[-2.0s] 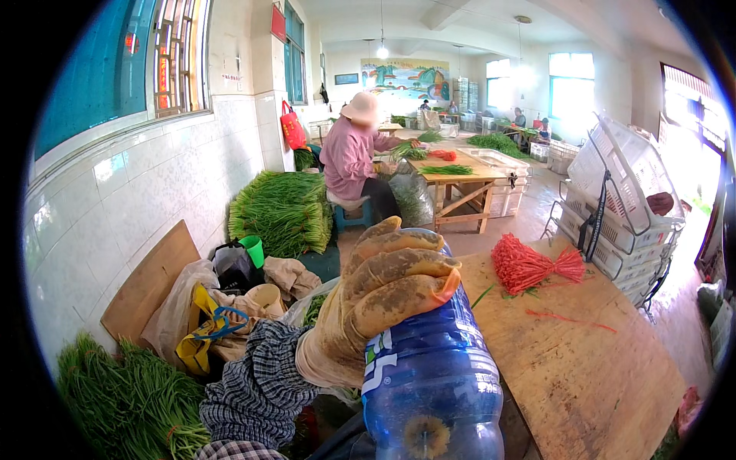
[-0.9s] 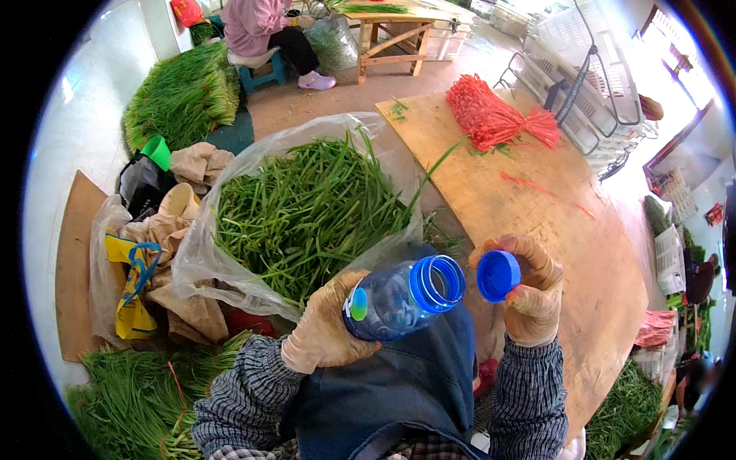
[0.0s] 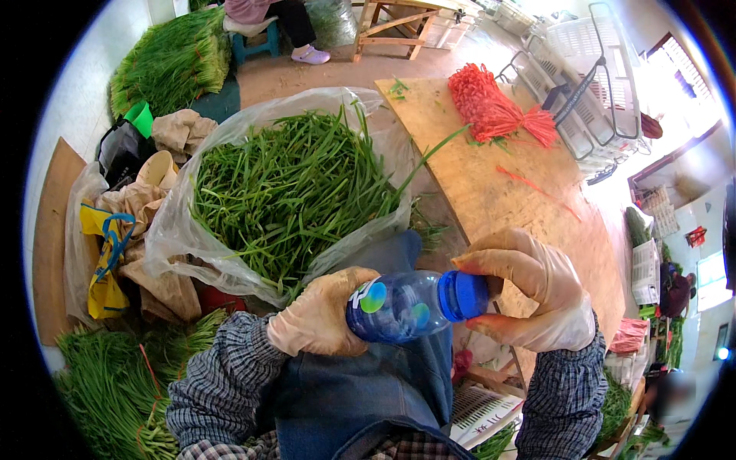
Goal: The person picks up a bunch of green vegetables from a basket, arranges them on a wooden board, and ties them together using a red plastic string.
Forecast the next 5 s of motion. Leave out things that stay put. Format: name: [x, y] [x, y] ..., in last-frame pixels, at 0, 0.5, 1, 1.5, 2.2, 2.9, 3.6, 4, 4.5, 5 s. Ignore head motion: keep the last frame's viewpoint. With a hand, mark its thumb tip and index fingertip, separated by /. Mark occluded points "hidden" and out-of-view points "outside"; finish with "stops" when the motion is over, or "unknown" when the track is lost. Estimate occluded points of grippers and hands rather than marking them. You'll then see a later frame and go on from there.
blue plastic drink bottle: [397, 306] [403, 323] [407, 289] [403, 276] [400, 285] [408, 314] [421, 306] [394, 262] [363, 212] [356, 266]
blue bottle cap: [469, 294] [478, 308] [484, 279] [481, 260] [468, 281] [478, 299] [482, 301] [476, 236] [411, 151] [404, 156]
left hand: [375, 347]/[386, 285] [365, 365]/[396, 317] [371, 317]/[377, 253] [372, 305]/[370, 244] [365, 309]/[366, 251] [385, 361]/[403, 300] [393, 340]/[402, 281] [375, 271]/[362, 239] [350, 245]/[323, 202] [409, 210]/[371, 156]
right hand: [474, 321]/[469, 265] [482, 327]/[473, 277] [481, 294]/[488, 265] [494, 267]/[495, 229] [462, 272]/[474, 266] [447, 328]/[477, 264] [483, 265]/[498, 273] [479, 189]/[486, 215] [390, 155]/[412, 132] [390, 172]/[404, 140]

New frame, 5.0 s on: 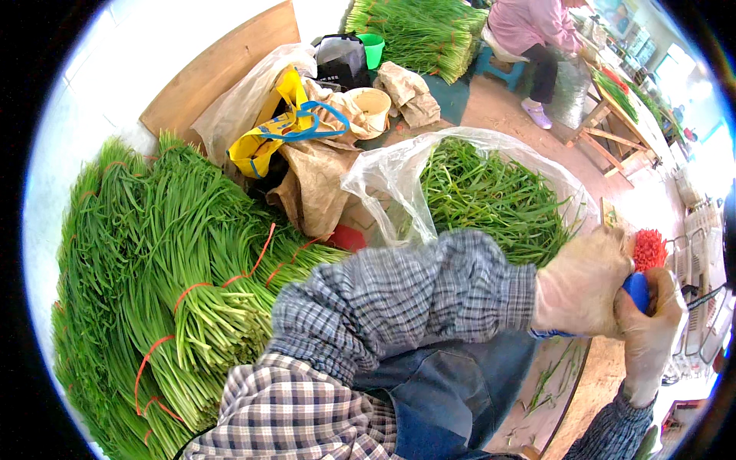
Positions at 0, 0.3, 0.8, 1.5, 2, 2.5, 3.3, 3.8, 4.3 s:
blue plastic drink bottle: [563, 331] [539, 270] [300, 146] [254, 154] [245, 156] [250, 165] hidden hidden hidden
blue bottle cap: [636, 292] [635, 188] [306, 93] [251, 146] [230, 144] [237, 154] hidden hidden hidden
left hand: [620, 322]/[620, 276] [624, 244]/[599, 213] [318, 115]/[311, 98] [259, 151]/[245, 146] [241, 143]/[225, 145] [245, 155]/[233, 153] [316, 174]/[310, 177] [539, 288]/[557, 288] [513, 221]/[524, 211]
right hand: [624, 294]/[642, 284] [633, 197]/[636, 196] [618, 302]/[607, 300] [587, 380]/[579, 379] [577, 367]/[569, 371] [569, 368]/[560, 371] [548, 385]/[542, 383] [522, 418]/[518, 415] outside

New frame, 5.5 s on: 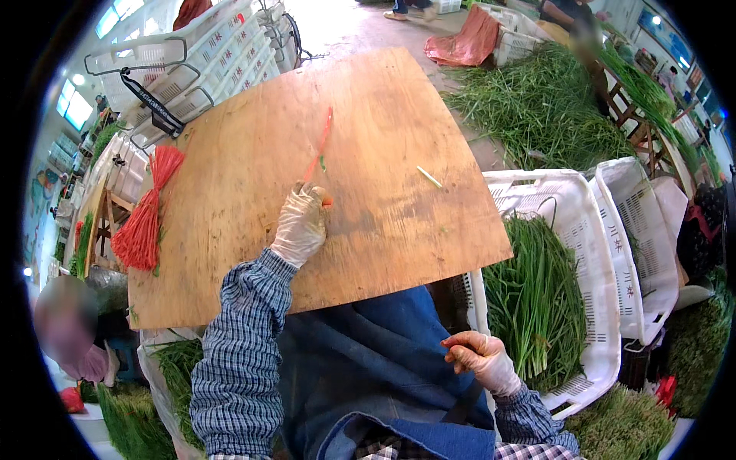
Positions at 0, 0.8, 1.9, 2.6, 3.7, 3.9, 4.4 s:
single red plastic string: [322, 147] [384, 179] [378, 177] [346, 253] [359, 194] [377, 190] [384, 177]
left hand: [322, 208]/[322, 201] [344, 191]/[345, 186] [348, 187]/[348, 176] [316, 263]/[239, 106] [322, 214]/[323, 189] [342, 203]/[344, 189] [351, 184]/[352, 182]
right hand: [453, 349]/[446, 346] [512, 318]/[504, 319] [406, 351]/[401, 337] [482, 317]/[476, 300] [503, 310]/[497, 301] [518, 309]/[512, 302] [547, 321]/[541, 317]

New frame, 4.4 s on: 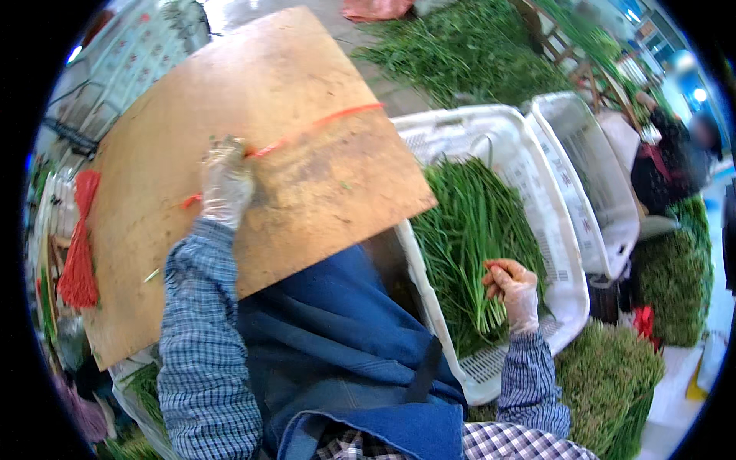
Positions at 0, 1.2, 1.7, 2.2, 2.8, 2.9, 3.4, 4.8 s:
bunch of green chives: [477, 247] [483, 242] [479, 242] [494, 238] [464, 232] [461, 233] [460, 234] [472, 238]
left hand: [248, 159]/[249, 156] [384, 292]/[396, 278] [414, 295]/[424, 282] [469, 280]/[460, 282] [459, 264]/[459, 269] [456, 266]/[455, 270] [457, 266]/[454, 270] [456, 294]/[451, 287]
right hand: [497, 270]/[490, 265] [479, 317]/[508, 294] [494, 309]/[508, 293] [505, 289]/[506, 283] [465, 285]/[462, 274] [483, 277]/[476, 273] [529, 281]/[530, 282] [536, 249]/[534, 251]

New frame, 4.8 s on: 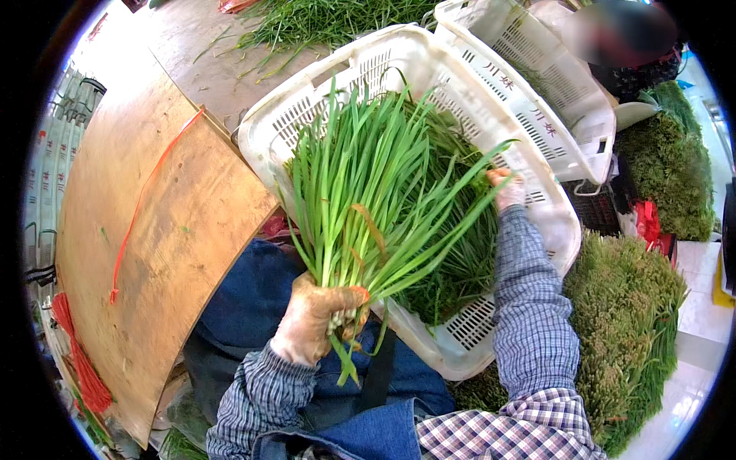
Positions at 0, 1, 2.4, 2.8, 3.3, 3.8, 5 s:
bunch of green chives: [362, 213] hidden [126, 454] [128, 454] hidden hidden [147, 417]

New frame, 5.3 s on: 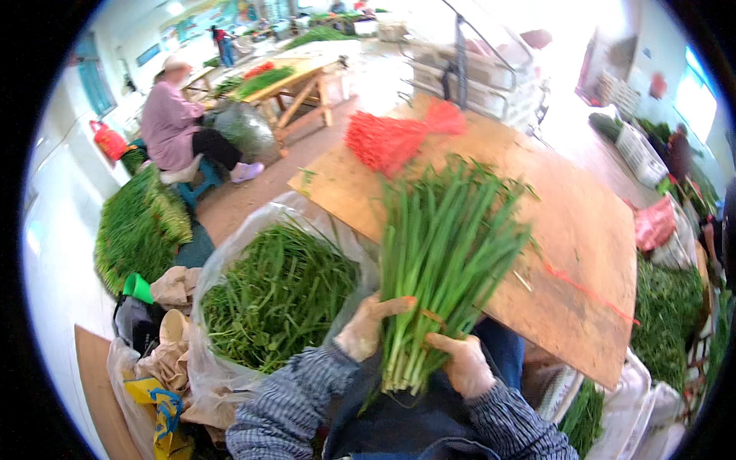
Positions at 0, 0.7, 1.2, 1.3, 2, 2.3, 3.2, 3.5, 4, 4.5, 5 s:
bunch of green chives: [439, 270] [448, 291] [481, 246] [501, 201] [552, 121] [541, 121] [538, 170] [557, 177] [566, 174] [548, 168] [539, 169]
left hand: [412, 303]/[423, 301] [447, 338]/[448, 316] [480, 306]/[475, 266] [501, 262]/[496, 217] [555, 150]/[546, 110] [546, 130]/[549, 110] [468, 270]/[471, 257] [480, 264]/[483, 247] [484, 232]/[463, 203] [454, 210]/[439, 200] [415, 223]/[414, 221]
right hand: [435, 336]/[431, 322] [456, 325]/[448, 321] [478, 266]/[479, 251] [502, 215]/[506, 201] [557, 114]/[550, 98] [531, 101]/[529, 82] [553, 85]/[557, 91] [596, 85]/[587, 87] [638, 89]/[630, 90] [631, 84]/[620, 86] [630, 87]/[617, 87]

